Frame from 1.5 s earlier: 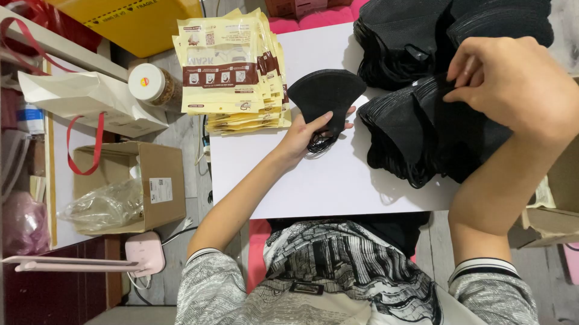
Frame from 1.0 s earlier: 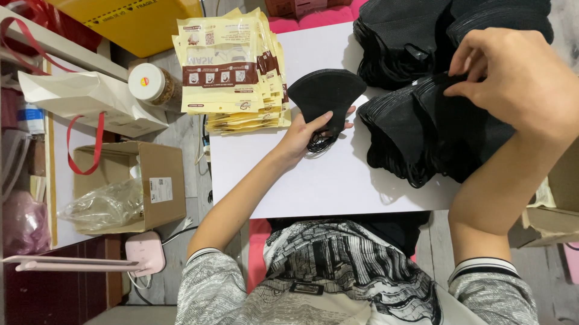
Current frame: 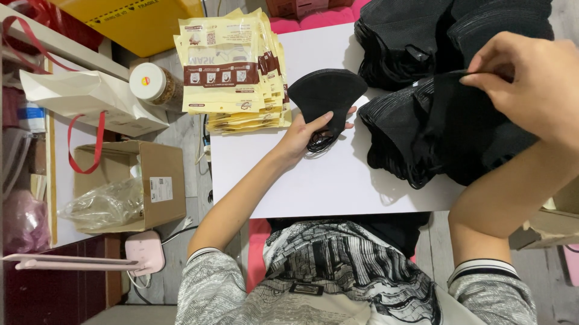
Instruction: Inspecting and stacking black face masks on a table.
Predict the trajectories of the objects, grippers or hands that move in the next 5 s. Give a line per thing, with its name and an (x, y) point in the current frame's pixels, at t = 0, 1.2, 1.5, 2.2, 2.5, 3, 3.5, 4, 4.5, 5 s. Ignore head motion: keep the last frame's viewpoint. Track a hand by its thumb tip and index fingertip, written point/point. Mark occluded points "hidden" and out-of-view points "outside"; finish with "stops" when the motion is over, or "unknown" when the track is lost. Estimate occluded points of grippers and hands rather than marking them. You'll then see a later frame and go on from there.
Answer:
stack of black face masks: (327, 101) (328, 101) (329, 101) (328, 98) (328, 98) (328, 100) (333, 103) (332, 105) (333, 117) (333, 119)
black face mask: (475, 119) (440, 112) (418, 116) (392, 132) (378, 142) (372, 152) (345, 150) (338, 125) (334, 121) (334, 122)
left hand: (332, 114)/(346, 104) (333, 117)/(350, 108) (334, 117)/(350, 107) (333, 117)/(339, 115) (333, 117)/(338, 111) (335, 116)/(351, 107) (338, 124)/(344, 120) (337, 137)/(355, 120) (333, 140)/(347, 119) (332, 143)/(351, 121)
right hand: (464, 78)/(475, 73) (429, 62)/(460, 84) (420, 57)/(455, 82) (414, 106)/(402, 102) (393, 125)/(388, 125) (386, 144)/(367, 144) (360, 141)/(358, 135) (362, 115)/(366, 113) (359, 106)/(371, 105) (357, 103)/(368, 103)

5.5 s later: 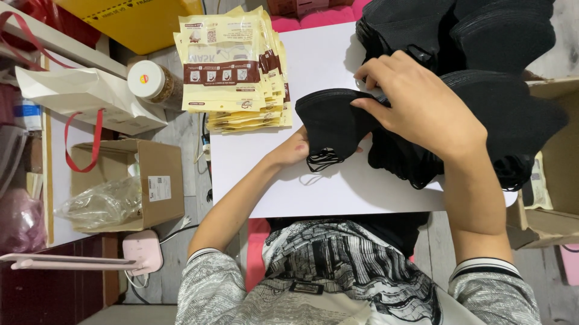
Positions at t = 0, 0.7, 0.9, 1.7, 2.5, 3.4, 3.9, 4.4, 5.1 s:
stack of black face masks: (333, 119) (332, 119) (332, 119) (334, 118) (332, 114) (332, 114) (333, 115) (334, 113) (330, 102)
left hand: (319, 145)/(348, 120) (314, 131)/(334, 128) (295, 113)/(332, 113) (339, 141)/(355, 135) (340, 138)/(358, 125) (340, 136)/(357, 125) (343, 143)/(358, 126) (342, 135)/(358, 122) (339, 121)/(354, 115)
right hand: (359, 106)/(361, 83) (356, 103)/(368, 100) (355, 103)/(367, 99) (357, 100)/(368, 98) (365, 105)/(370, 91) (364, 104)/(369, 93) (365, 102)/(371, 92) (365, 103)/(372, 88) (412, 88)/(420, 72)

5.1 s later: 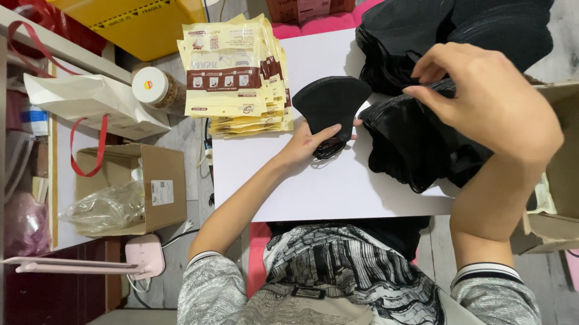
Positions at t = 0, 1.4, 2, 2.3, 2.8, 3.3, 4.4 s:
black face mask: (505, 120) (505, 120) (500, 131) (498, 132) (497, 132) (494, 131) (491, 129)
right hand: (411, 93)/(420, 78) (454, 105)/(462, 83) (459, 104)/(465, 80) (461, 104)/(467, 80) (460, 103)/(465, 81) (458, 104)/(462, 76) (458, 101)/(461, 73)

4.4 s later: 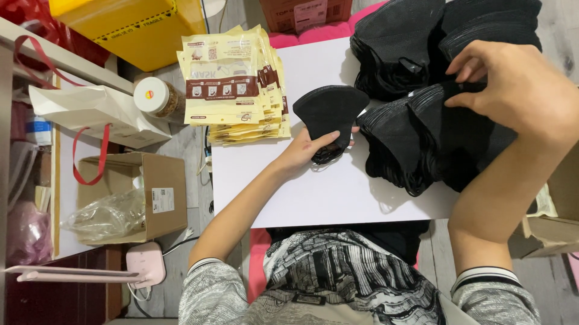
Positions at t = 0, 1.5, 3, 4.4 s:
black face mask: (478, 134) (477, 131) (472, 116) (445, 112)
right hand: (452, 106)/(453, 79) (452, 98)/(460, 91) (460, 75)/(473, 70) (450, 58)/(469, 84)

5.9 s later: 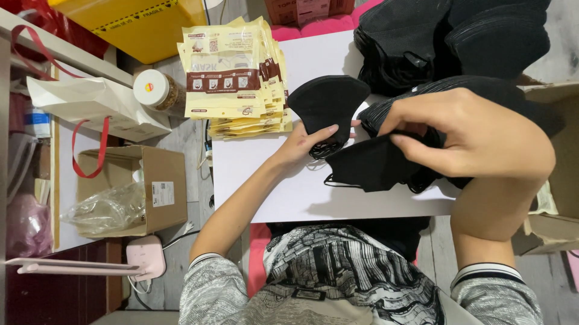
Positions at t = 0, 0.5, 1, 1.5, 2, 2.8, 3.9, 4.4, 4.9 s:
stack of black face masks: (327, 106) (328, 105) (328, 105) (329, 105) (328, 102) (330, 111) (331, 119) stops
black face mask: (378, 162) (365, 165) (356, 167) (346, 151) (339, 133) (332, 120) (331, 124) stops
left hand: (337, 128)/(352, 119) (338, 128)/(353, 119) (338, 129)/(355, 121) (337, 130)/(342, 121) (315, 144)/(318, 124) (333, 142)/(336, 143) (316, 155)/(325, 128) (324, 151)/(333, 125) (325, 142)/(350, 130)
right hand: (396, 141)/(383, 138) (383, 152)/(365, 147) (370, 159)/(358, 147) (364, 143)/(364, 134) (360, 122)/(365, 119) (358, 105)/(370, 100) (352, 102)/(365, 97) (351, 104)/(357, 95) (351, 103)/(367, 103)

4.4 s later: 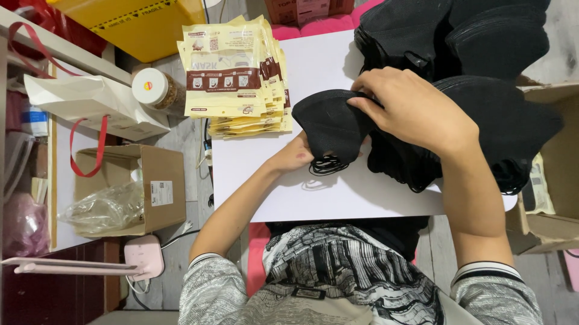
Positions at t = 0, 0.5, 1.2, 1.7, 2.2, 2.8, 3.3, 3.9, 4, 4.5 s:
left hand: (324, 151)/(333, 124) (326, 141)/(351, 130) (333, 152)/(345, 129) (336, 142)/(354, 138) (335, 137)/(353, 137) (336, 145)/(354, 134) (338, 145)/(357, 128) (340, 144)/(359, 136) (340, 144)/(358, 128) (339, 144)/(357, 137)
right hand: (352, 103)/(359, 95) (352, 103)/(369, 102) (355, 102)/(371, 101) (358, 101)/(372, 102) (358, 111)/(364, 97) (360, 110)/(369, 97) stops

